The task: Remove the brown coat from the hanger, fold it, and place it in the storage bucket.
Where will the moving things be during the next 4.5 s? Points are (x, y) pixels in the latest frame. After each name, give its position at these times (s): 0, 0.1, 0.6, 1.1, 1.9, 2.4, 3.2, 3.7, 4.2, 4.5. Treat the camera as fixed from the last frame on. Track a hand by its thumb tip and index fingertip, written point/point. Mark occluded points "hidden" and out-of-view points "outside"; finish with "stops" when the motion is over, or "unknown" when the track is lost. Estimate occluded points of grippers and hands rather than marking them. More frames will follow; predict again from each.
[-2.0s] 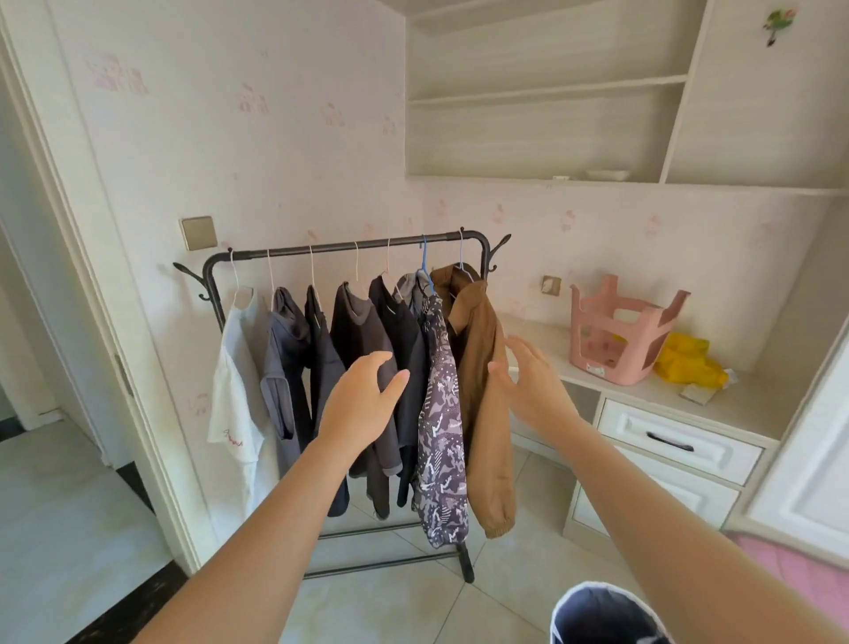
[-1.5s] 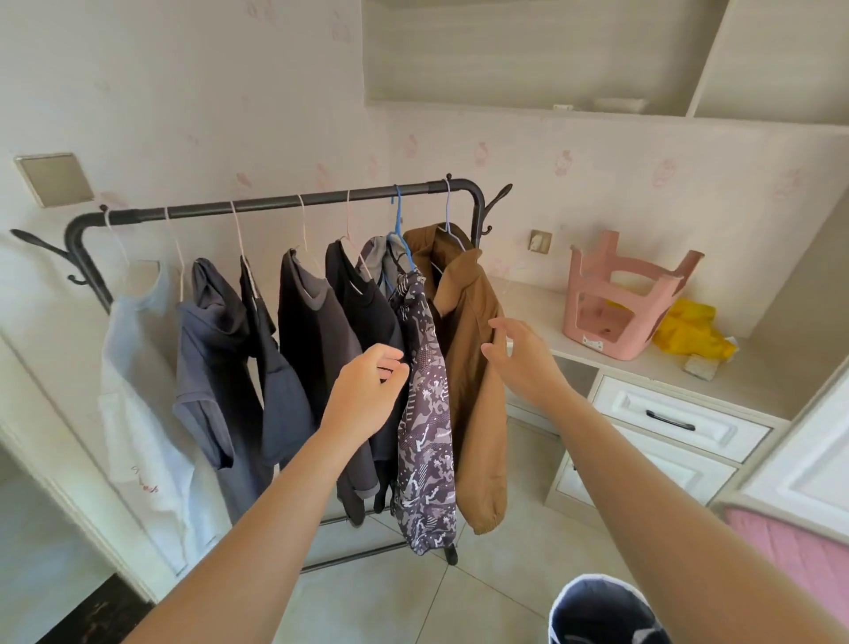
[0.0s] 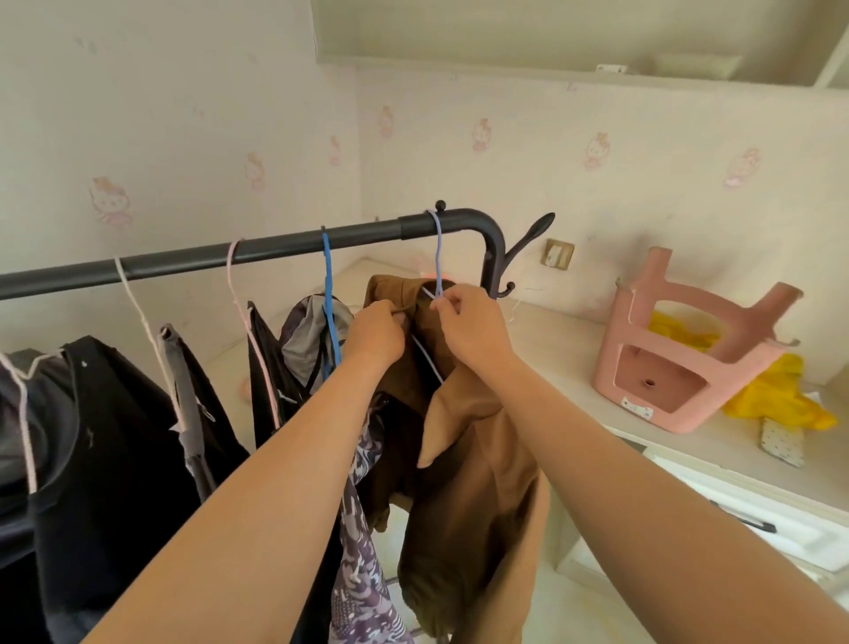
brown coat: (464, 458) (469, 461) (501, 507) (552, 617) outside (526, 633) (455, 575) (439, 567) (454, 579) (502, 620)
lavender wire hanger: (434, 300) (433, 297) (470, 317) (639, 505) outside outside (486, 366) (419, 307) (435, 351) (435, 351)
left hand: (397, 310)/(397, 321) (393, 305)/(395, 317) (432, 318)/(425, 343) (532, 414)/(546, 397) (568, 494)/(567, 483) (554, 468)/(572, 491) (418, 409)/(437, 425) (394, 408)/(416, 416) (455, 441)/(481, 452) (571, 494)/(600, 520)
right hand: (440, 294)/(437, 307) (441, 286)/(439, 299) (480, 285)/(500, 332) (653, 456)/(677, 512) outside outside (522, 320)/(504, 328) (450, 288)/(443, 286) (492, 341)/(488, 344) (702, 567)/(655, 526)

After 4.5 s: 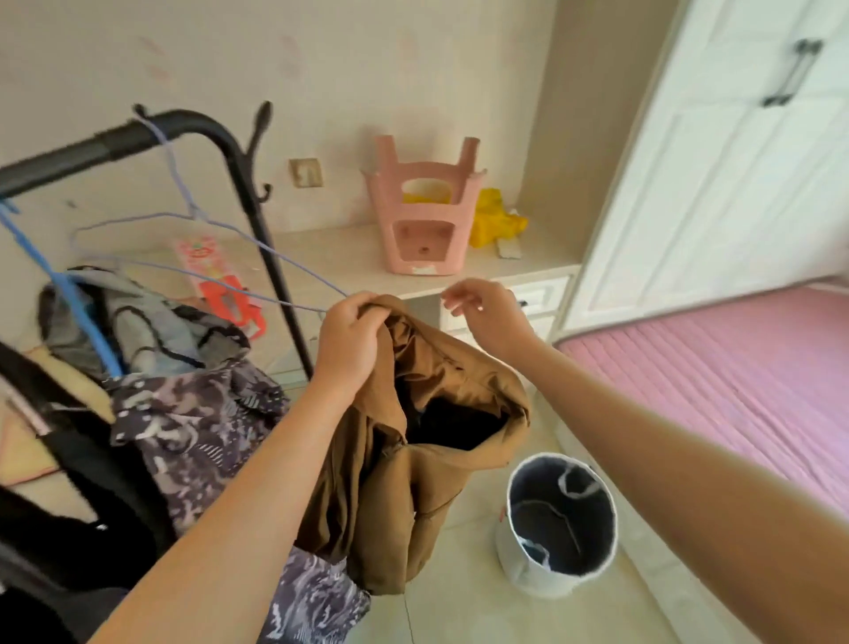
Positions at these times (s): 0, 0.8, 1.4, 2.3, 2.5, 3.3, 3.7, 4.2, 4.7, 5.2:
brown coat: (405, 458) (676, 542) outside outside outside outside outside outside outside outside
left hand: (383, 304)/(405, 303) (674, 359)/(706, 365) outside outside outside outside (828, 565)/(843, 575) (786, 574)/(823, 581) (783, 571)/(815, 580) (735, 568)/(767, 573)
right hand: (474, 307)/(444, 302) (762, 589)/(746, 548) outside outside outside outside outside outside outside outside

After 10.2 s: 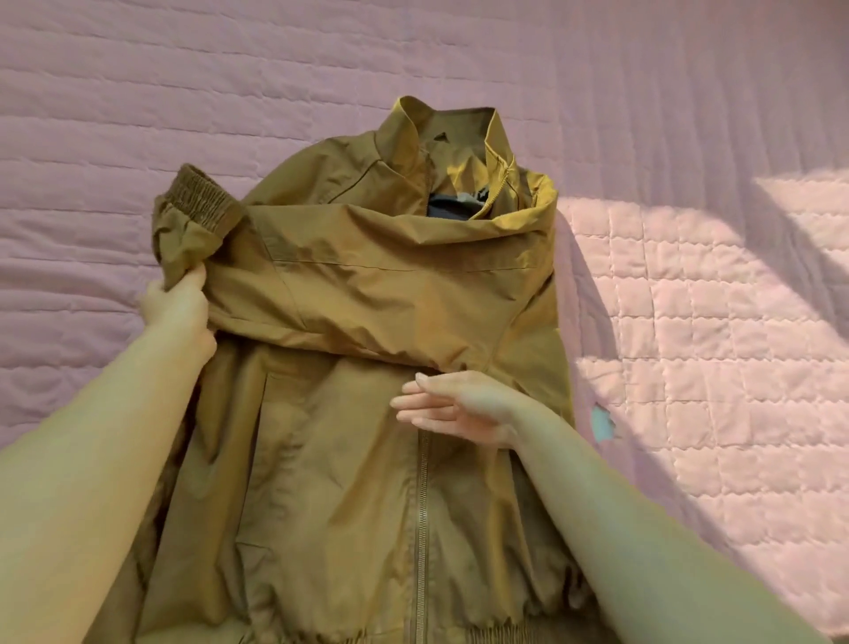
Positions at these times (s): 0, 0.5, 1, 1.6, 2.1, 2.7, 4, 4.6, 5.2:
brown coat: (378, 385) (385, 379) (382, 372) (370, 388) (379, 392) (377, 387) (379, 386) (371, 377) (397, 385)
left hand: (201, 253)/(192, 256) (363, 343)/(353, 356) (372, 347)/(361, 347) (507, 557)/(525, 494) (478, 481)/(481, 487) (511, 525)/(490, 514) (242, 261)/(161, 291) (296, 313)/(323, 276) (388, 321)/(394, 267)
right hand: (416, 375)/(401, 389) (527, 225)/(525, 187) (495, 276)/(507, 213) (566, 544)/(570, 471) (474, 577)/(452, 523) (528, 559)/(531, 587) (384, 332)/(404, 306) (368, 206)/(364, 206) (436, 334)/(437, 292)

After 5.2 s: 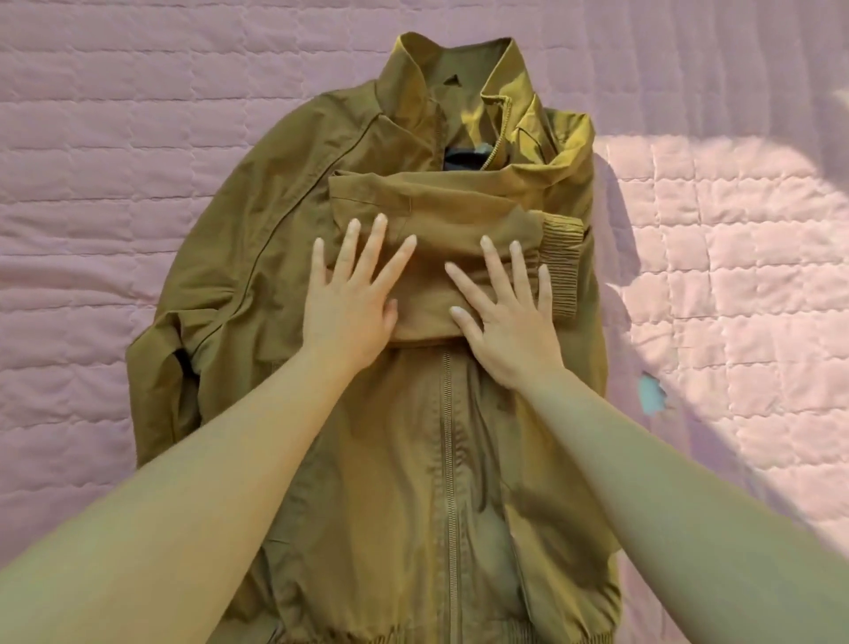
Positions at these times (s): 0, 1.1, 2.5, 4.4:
brown coat: (418, 365) (406, 379) (92, 356) (453, 384)
left hand: (403, 295)/(406, 233) (186, 509)/(166, 520) outside (310, 300)/(324, 273)
right hand: (458, 305)/(456, 258) (353, 467)/(333, 413) outside (683, 331)/(695, 297)

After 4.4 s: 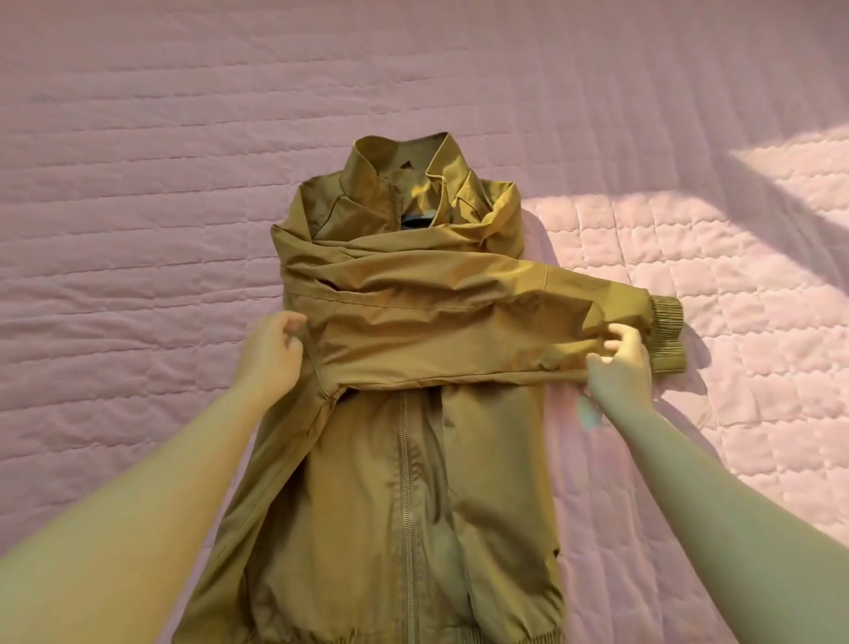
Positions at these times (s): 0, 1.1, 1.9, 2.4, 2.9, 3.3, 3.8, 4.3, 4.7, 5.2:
brown coat: (405, 405) (395, 371) (411, 383) (421, 382) (436, 384) (406, 389) (412, 391) (406, 387) (397, 404) (399, 406)
left hand: (287, 338)/(300, 317) (305, 217)/(292, 198) (440, 355)/(443, 287) (468, 380)/(453, 288) (452, 398)/(423, 341) (369, 377)/(377, 366) (380, 362)/(364, 316) (309, 532)/(274, 483) (282, 577)/(271, 584) (350, 606)/(324, 591)
right hand: (594, 353)/(609, 325) (471, 272)/(484, 238) (609, 356)/(642, 378) (690, 348)/(662, 356) (495, 250)/(506, 215) (403, 334)/(404, 311) (455, 341)/(461, 304) (350, 503)/(353, 455) (278, 580)/(279, 522) (376, 618)/(360, 611)

